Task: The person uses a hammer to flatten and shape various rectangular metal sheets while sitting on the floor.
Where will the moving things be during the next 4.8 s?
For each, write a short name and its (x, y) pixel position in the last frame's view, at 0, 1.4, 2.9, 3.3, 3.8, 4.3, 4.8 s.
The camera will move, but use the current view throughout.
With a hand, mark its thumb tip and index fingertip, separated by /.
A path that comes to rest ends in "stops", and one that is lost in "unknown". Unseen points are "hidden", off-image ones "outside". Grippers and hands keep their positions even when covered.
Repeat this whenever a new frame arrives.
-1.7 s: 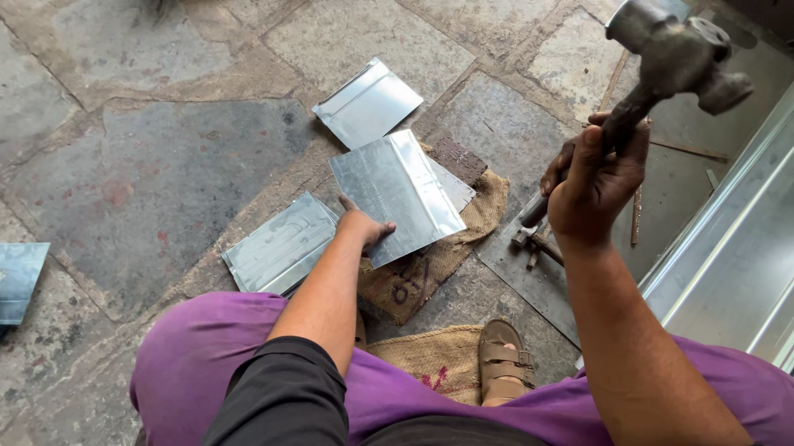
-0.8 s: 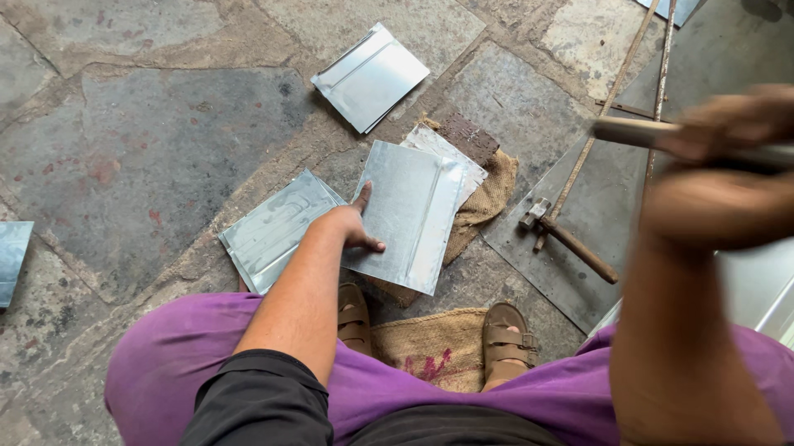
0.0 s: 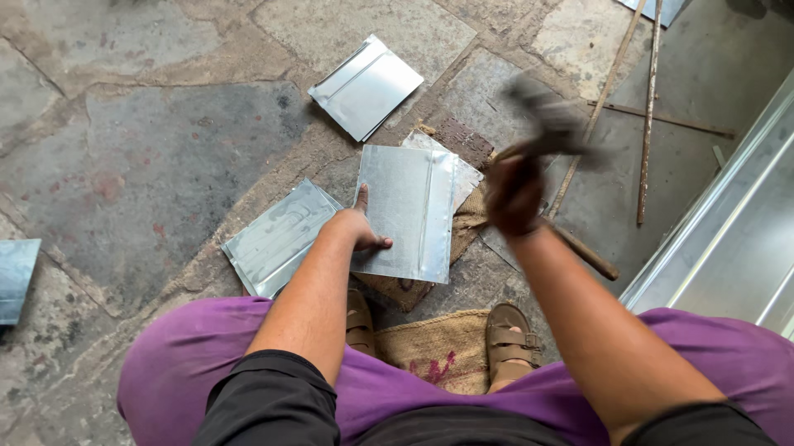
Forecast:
ball-peen hammer with dark metal handle: (533, 149) (446, 182) (480, 100) (447, 180) (540, 129) (525, 81) (478, 127)
rectangular galvanized metal sheet: (404, 213) (398, 199) (405, 188) (404, 182) stops
left hand: (391, 244)/(355, 180) (392, 231)/(346, 174) (400, 228)/(346, 174) (400, 222)/(350, 171) (399, 236)/(351, 170) (397, 228)/(351, 170) (397, 220)/(354, 171)
right hand: (497, 155)/(491, 158) (456, 185)/(455, 198) (495, 138)/(487, 140) (467, 182)/(462, 193) (513, 164)/(507, 147) (512, 141)/(510, 118) (488, 161)/(485, 153)

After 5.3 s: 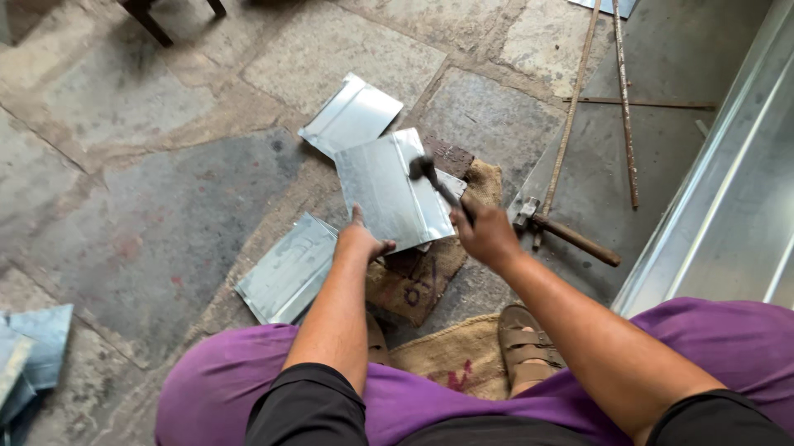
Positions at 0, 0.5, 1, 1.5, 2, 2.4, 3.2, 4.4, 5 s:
ball-peen hammer with dark metal handle: (443, 190) (444, 193) (488, 145) (444, 146) (451, 193) (452, 197) (469, 155) (472, 144) (467, 153)
left hand: (397, 248)/(349, 199) (396, 243)/(348, 197) (396, 239)/(348, 197) (395, 239)/(345, 198) (396, 237)/(346, 199) (387, 235)/(337, 194) (384, 238)/(328, 198) (384, 249)/(325, 207) (385, 255)/(327, 212)
right hand: (452, 208)/(451, 208) (451, 204)/(448, 196) (482, 178)/(475, 156) (459, 185)/(456, 174) (465, 219)/(468, 212) (469, 216)/(474, 213) (479, 189)/(482, 188) (473, 181)/(474, 179) (468, 183)/(467, 184)

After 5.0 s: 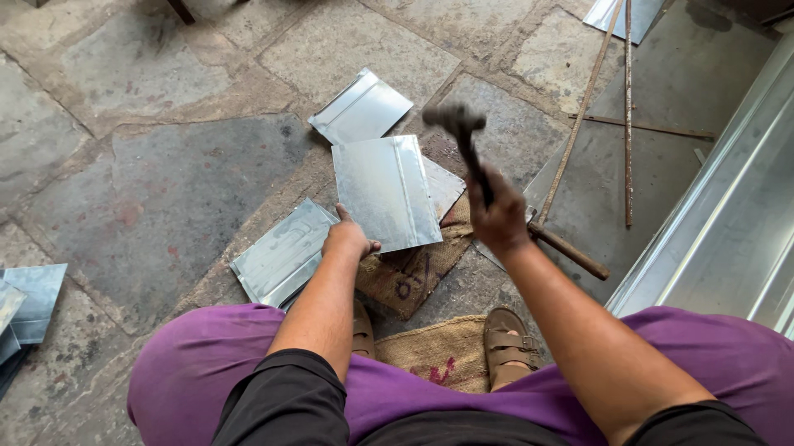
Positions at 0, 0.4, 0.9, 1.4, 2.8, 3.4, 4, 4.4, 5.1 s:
ball-peen hammer with dark metal handle: (470, 154) (458, 140) (453, 150) (447, 177) (442, 180) (487, 151) (629, 86) (564, 99) (505, 177)
rectangular galvanized metal sheet: (386, 195) (387, 203) (388, 206) (387, 209) (390, 214) (392, 195) (400, 194) (398, 201) (393, 187)
left hand: (381, 248)/(328, 200) (382, 256)/(330, 205) (382, 261)/(331, 211) (384, 262)/(331, 212) (391, 271)/(337, 216) (371, 196)/(362, 204) (346, 181)/(358, 170) (394, 221)/(333, 196) (396, 226)/(345, 182)
right hand: (469, 182)/(468, 184) (463, 168)/(465, 166) (460, 177)/(457, 181) (454, 193)/(458, 183) (445, 197)/(449, 183) (479, 161)/(486, 154) (593, 99)/(589, 107) (537, 126)/(557, 99) (485, 190)/(487, 185)

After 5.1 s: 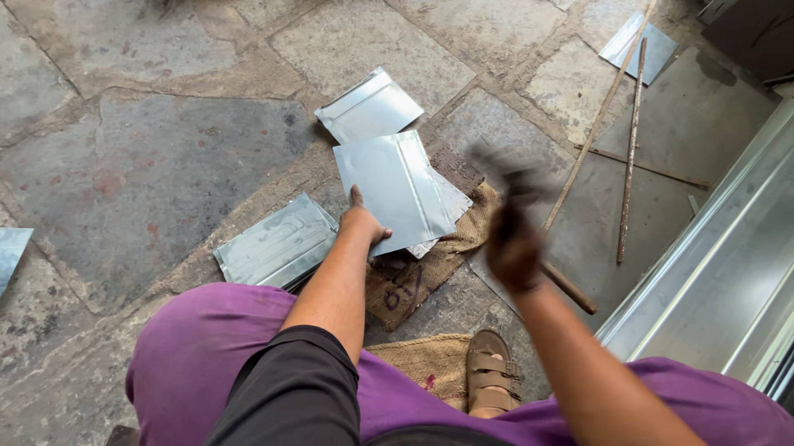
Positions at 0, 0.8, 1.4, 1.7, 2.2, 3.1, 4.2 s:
ball-peen hammer with dark metal handle: (515, 204) (453, 210) (446, 212) (488, 169) (497, 135) (445, 206) (465, 187)
rectangular galvanized metal sheet: (393, 193) (395, 196) (395, 199) (398, 200) (399, 202) (398, 207) (402, 215)
left hand: (391, 234)/(344, 181) (394, 239)/(352, 182) (397, 241)/(359, 187) (393, 245)/(359, 187) (391, 249)/(362, 191) (393, 258)/(368, 194) (393, 268)/(369, 201)
right hand: (493, 215)/(495, 209) (460, 231)/(458, 220) (452, 230)/(455, 209) (472, 195)/(475, 174) (483, 176)/(497, 148) (451, 214)/(455, 197) (461, 197)/(462, 176)

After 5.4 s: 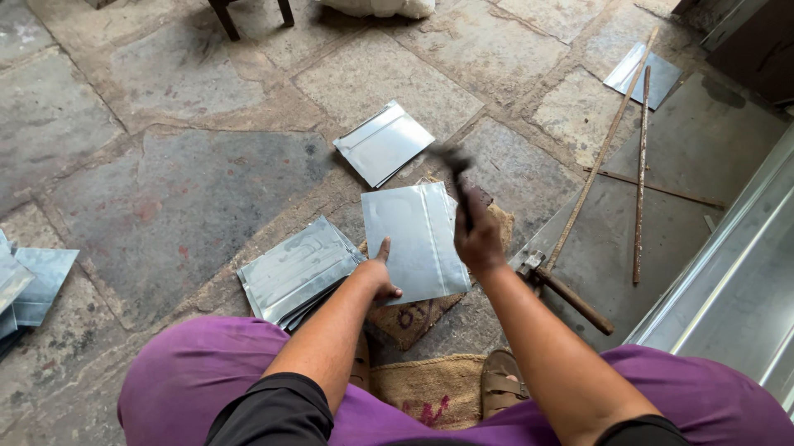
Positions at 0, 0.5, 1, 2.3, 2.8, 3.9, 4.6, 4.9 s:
ball-peen hammer with dark metal handle: (460, 188) (445, 210) (452, 204) (445, 227) (446, 235) stops
rectangular galvanized metal sheet: (414, 243) (411, 247) (404, 245) outside stops
rectangular galvanized metal sheet with smudges: (299, 269) (299, 269) (299, 269) (299, 269) (299, 269) (290, 265) (199, 248) (36, 215)
left hand: (402, 297)/(385, 230) (397, 301)/(382, 234) (391, 278)/(380, 229) (172, 277)/(172, 280) (266, 311)/(259, 326) (293, 305)/(291, 295) (166, 226)/(173, 229) outside
right hand: (455, 201)/(458, 186) (447, 216)/(449, 206) (445, 198)/(453, 187) (437, 238)/(453, 206) (508, 264)/(520, 234) (567, 263)/(572, 235) (552, 238)/(548, 198) (524, 250)/(515, 201)

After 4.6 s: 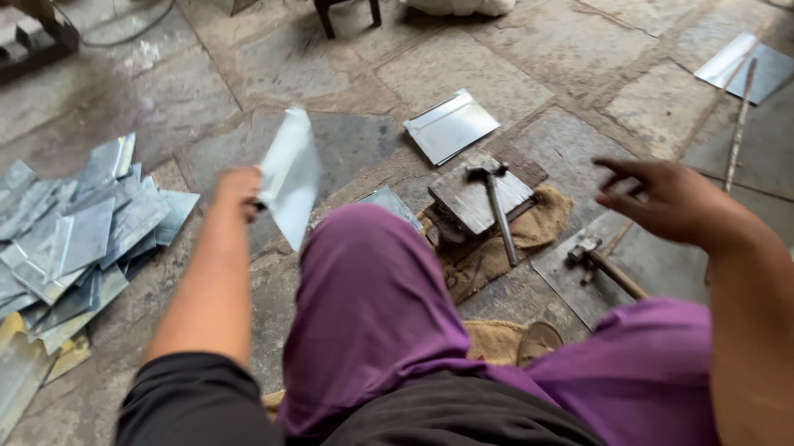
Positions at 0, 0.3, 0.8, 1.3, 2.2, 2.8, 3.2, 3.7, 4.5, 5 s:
ball-peen hammer with dark metal handle: (495, 204) (495, 204) (495, 204) (495, 204) (492, 206) (491, 207) (505, 144) (501, 194) (509, 188) (509, 198)
rectangular galvanized metal sheet with smudges: (288, 176) (193, 122) (333, 138) (458, 197) (496, 201) (438, 209) (442, 206) (441, 208) (443, 200) (443, 193)
left hand: (264, 168)/(268, 173) (144, 115)/(153, 121) (289, 125)/(286, 134) (434, 207)/(434, 214) (445, 226)/(443, 229) (408, 229)/(400, 229) (418, 217)/(398, 207) (423, 221)/(402, 210) (425, 224)/(402, 207) (425, 221)/(393, 192)
right hand: (596, 197)/(598, 162) (562, 197)/(560, 156) (582, 223)/(580, 184) (525, 209)/(528, 201) (519, 220)/(504, 202) (483, 221)/(510, 218) (513, 188)/(522, 173) (515, 222)/(518, 208) (523, 226)/(526, 212) (526, 236)/(531, 227)

